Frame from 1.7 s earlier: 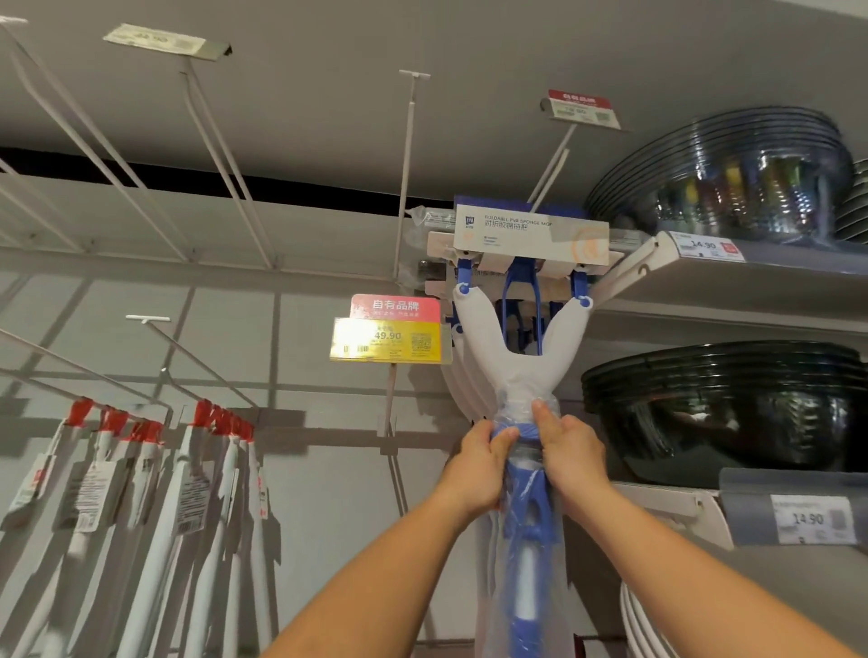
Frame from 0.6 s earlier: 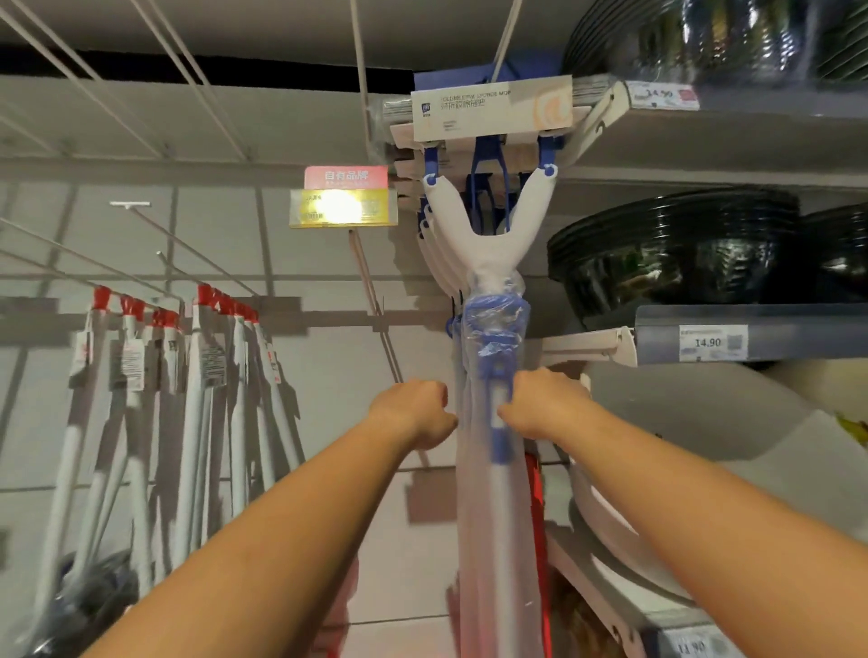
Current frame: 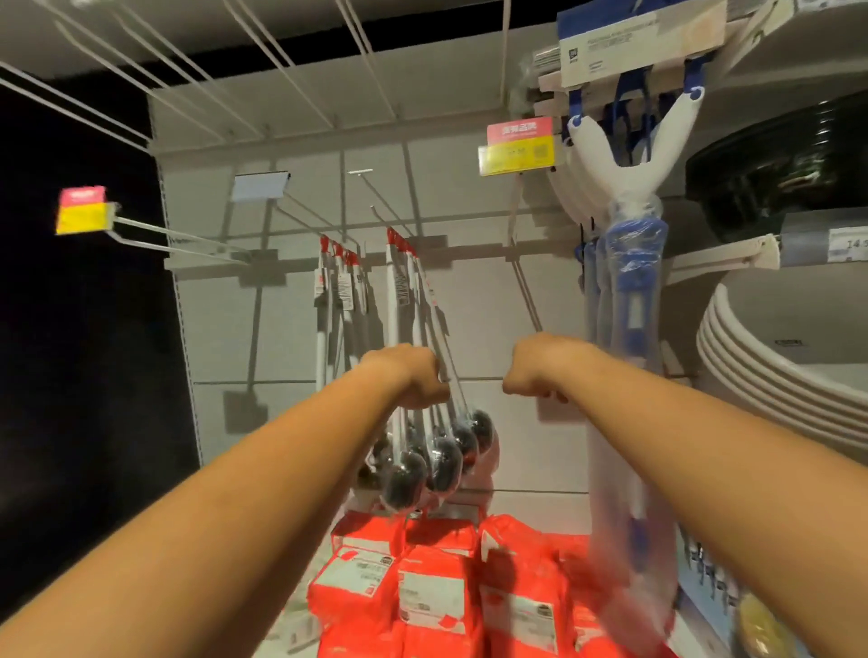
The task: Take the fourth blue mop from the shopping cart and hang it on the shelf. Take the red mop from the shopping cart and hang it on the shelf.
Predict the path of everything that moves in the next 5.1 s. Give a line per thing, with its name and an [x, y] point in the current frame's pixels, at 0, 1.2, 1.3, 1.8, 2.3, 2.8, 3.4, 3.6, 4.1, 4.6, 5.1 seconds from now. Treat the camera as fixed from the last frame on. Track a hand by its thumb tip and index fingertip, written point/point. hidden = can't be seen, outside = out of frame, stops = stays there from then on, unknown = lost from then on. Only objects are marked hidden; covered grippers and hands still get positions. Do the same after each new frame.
left hand: [449, 387]/[429, 386] outside outside unknown
right hand: [519, 376]/[533, 379] outside outside unknown

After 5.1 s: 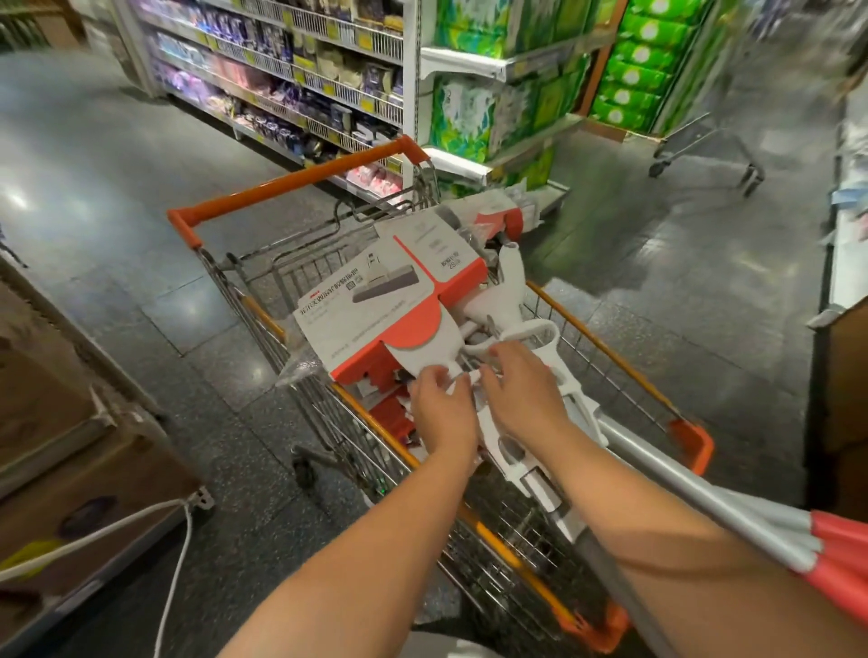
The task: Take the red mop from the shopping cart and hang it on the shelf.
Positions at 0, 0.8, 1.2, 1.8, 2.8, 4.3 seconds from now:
red mop with rounded white neck: [496, 434] [503, 424] [480, 429] [389, 448] hidden hidden
left hand: [462, 370]/[455, 374] [457, 373]/[451, 379] [450, 389]/[437, 381] [432, 370]/[422, 355] unknown
right hand: [486, 363]/[488, 351] [475, 370]/[479, 375] [475, 372]/[477, 392] [473, 359]/[462, 378] unknown

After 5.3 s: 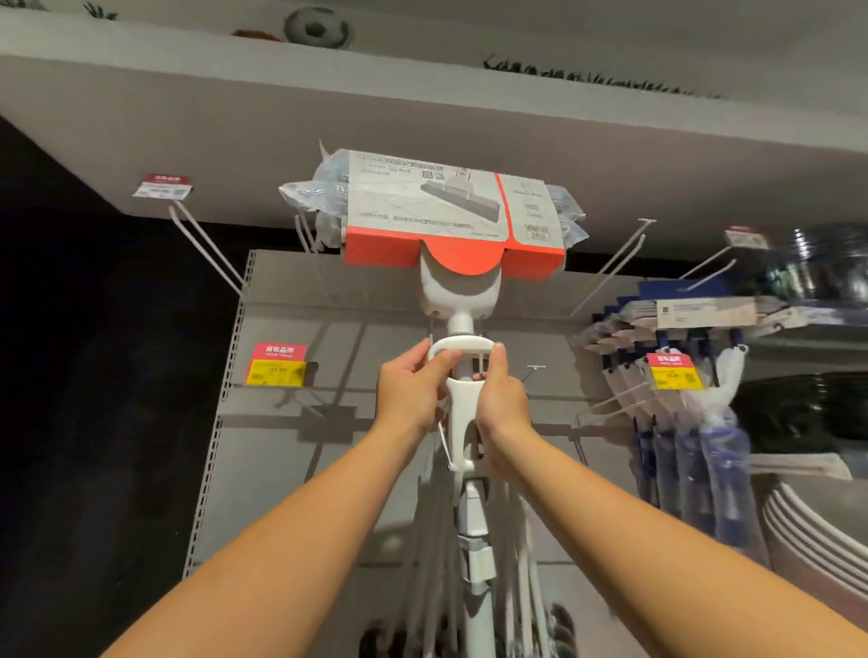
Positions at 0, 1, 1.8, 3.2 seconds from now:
red mop with rounded white neck: [464, 393] [573, 329] [487, 294] [481, 316]
left hand: [450, 354]/[455, 360] [547, 295]/[558, 302] [478, 249]/[478, 262] [475, 280]/[474, 291]
right hand: [500, 342]/[468, 382] [582, 287]/[549, 317] [507, 249]/[494, 259] [495, 284]/[479, 290]

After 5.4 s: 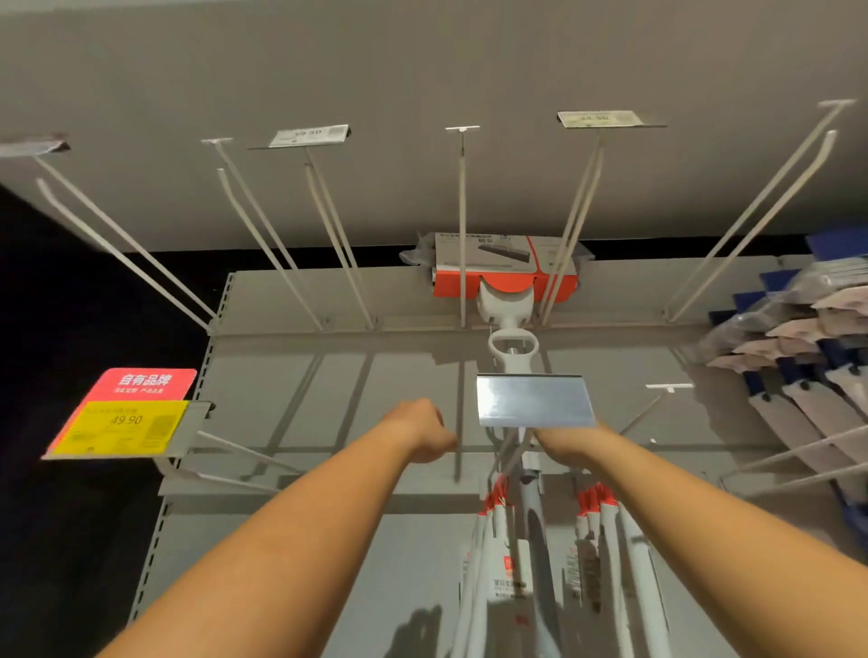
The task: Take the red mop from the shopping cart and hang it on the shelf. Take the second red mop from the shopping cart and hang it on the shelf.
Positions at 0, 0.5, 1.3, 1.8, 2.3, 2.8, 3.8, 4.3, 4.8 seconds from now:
left hand: [453, 440]/[440, 438] [438, 608]/[399, 616] unknown
right hand: [531, 433]/[529, 428] [588, 583]/[622, 611] unknown

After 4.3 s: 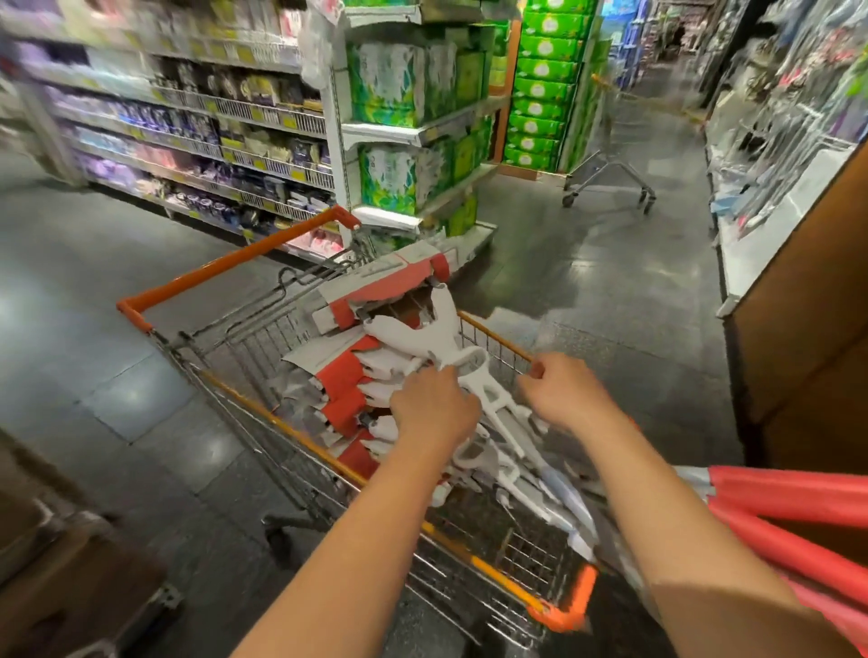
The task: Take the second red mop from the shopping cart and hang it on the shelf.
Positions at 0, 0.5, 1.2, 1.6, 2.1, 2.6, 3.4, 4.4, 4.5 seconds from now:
red mop with Y-shaped white neck: [486, 389] [471, 389] [475, 395] [479, 386] [524, 381] [626, 492] hidden hidden hidden
left hand: [468, 390]/[453, 377] [451, 369]/[430, 367] [451, 357]/[459, 373] [450, 361]/[464, 370] [488, 347]/[512, 355] [584, 440]/[617, 464] unknown
right hand: [520, 373]/[531, 388] [476, 365]/[486, 368] [476, 354]/[477, 372] [483, 342]/[477, 374] [545, 326]/[526, 352] [707, 474]/[637, 485] unknown

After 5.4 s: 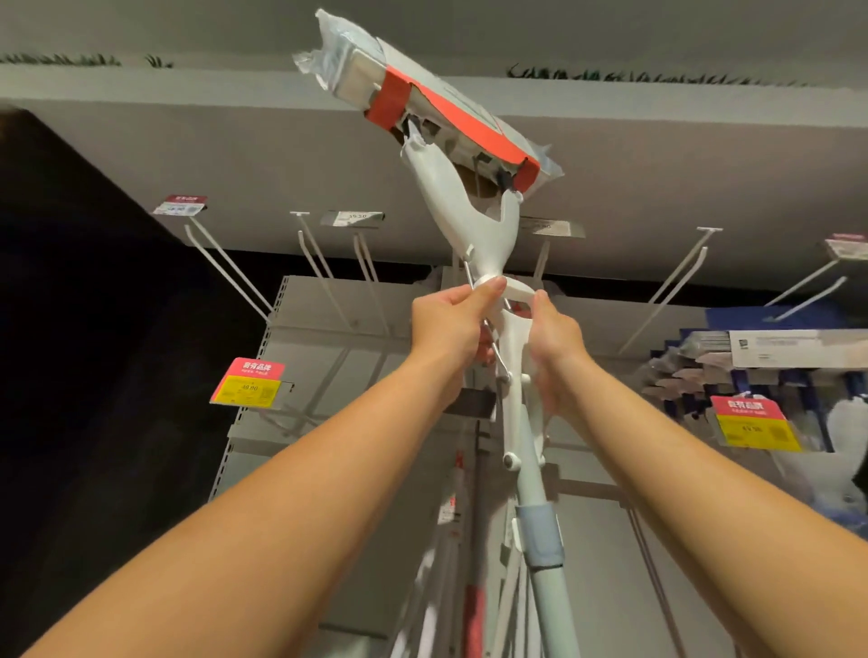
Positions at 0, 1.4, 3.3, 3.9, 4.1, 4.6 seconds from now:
red mop with Y-shaped white neck: [513, 339] [513, 341] [485, 416] stops
left hand: [503, 280]/[510, 296] [509, 308]/[504, 316] [438, 395]/[437, 406] [426, 456]/[416, 450] [425, 483]/[408, 474] [339, 535]/[313, 511]
right hand: [538, 295]/[505, 311] [537, 321]/[519, 324] [482, 421]/[481, 421] [487, 477]/[494, 476] [492, 502]/[497, 492] [416, 550]/[429, 542]

